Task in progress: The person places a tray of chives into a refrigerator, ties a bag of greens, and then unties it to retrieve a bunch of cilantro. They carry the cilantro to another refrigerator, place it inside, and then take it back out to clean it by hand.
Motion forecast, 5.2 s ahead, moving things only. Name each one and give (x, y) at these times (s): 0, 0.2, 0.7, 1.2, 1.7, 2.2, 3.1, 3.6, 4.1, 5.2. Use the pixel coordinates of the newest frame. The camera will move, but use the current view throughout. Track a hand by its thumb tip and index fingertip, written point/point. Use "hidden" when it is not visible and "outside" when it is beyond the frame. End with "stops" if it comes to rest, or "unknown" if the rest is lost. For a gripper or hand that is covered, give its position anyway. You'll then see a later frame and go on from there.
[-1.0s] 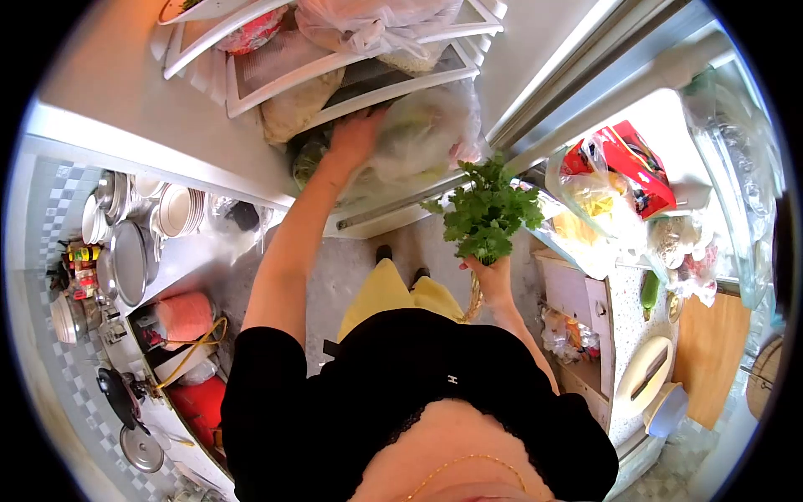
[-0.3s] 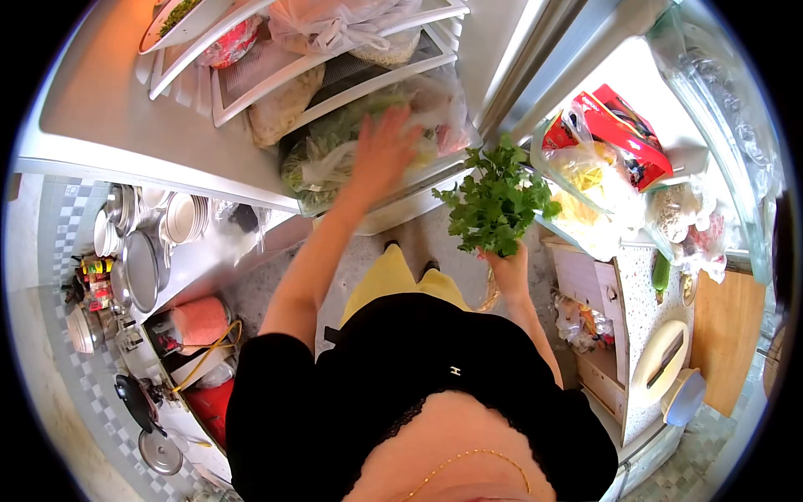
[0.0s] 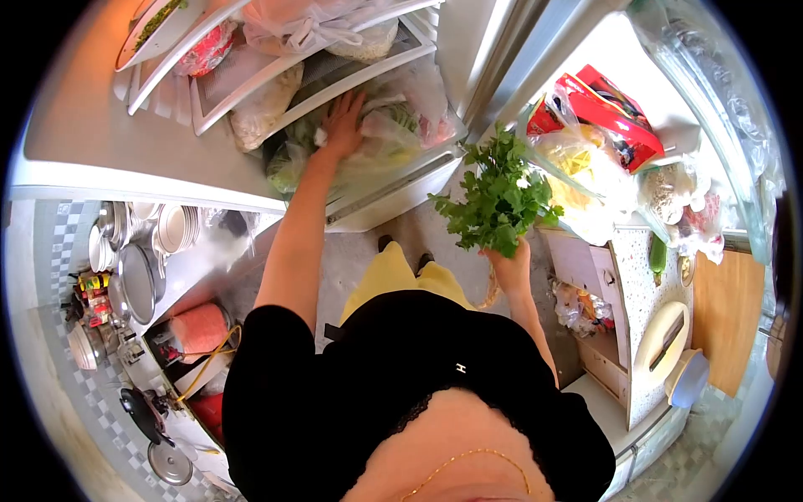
bunch of cilantro: (501, 211) (509, 215) (500, 228) (629, 291) (696, 249) (649, 351) (513, 459) (503, 485) outside outside
clear plastic bag of greens: (358, 136) (359, 135) (352, 107) (352, 107) (352, 107) (352, 107) hidden hidden hidden hidden
clear crisper drawer: (376, 166) (379, 165) (367, 138) (372, 121) (362, 131) (362, 131) hidden hidden hidden hidden
silver upper refrigerator door: (646, 125) (646, 125) (646, 125) (646, 125) (641, 143) (644, 300) (494, 455) (494, 455) (494, 455) hidden
left hand: (365, 118)/(363, 91) (366, 147)/(361, 113) (363, 139)/(361, 104) (363, 142)/(351, 102) (369, 270)/(350, 245) (408, 344)/(407, 326) (540, 472)/(559, 445) (529, 486)/(529, 481) outside outside
right hand: (486, 243)/(487, 236) (496, 248)/(498, 241) (495, 256)/(497, 251) (607, 284)/(610, 282) (691, 222)/(686, 213) (637, 337)/(635, 328) (531, 453)/(538, 449) (521, 495)/(530, 498) outside outside

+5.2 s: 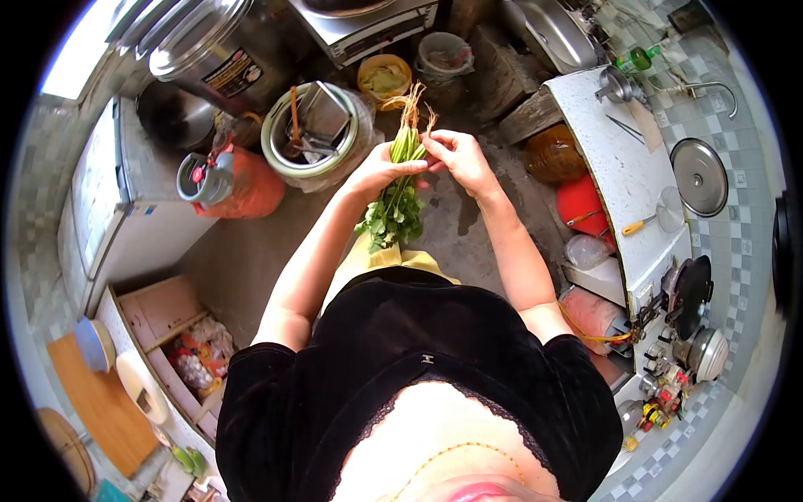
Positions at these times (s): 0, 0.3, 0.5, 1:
bunch of cilantro: (399, 188) (411, 123) (417, 92) (450, 49)
left hand: (426, 159)/(428, 147) (426, 95)/(434, 99) (433, 65)/(438, 72) (468, 30)/(466, 40)
right hand: (424, 137)/(419, 139) (443, 93)/(437, 75) (451, 69)/(452, 64) (469, 46)/(474, 41)

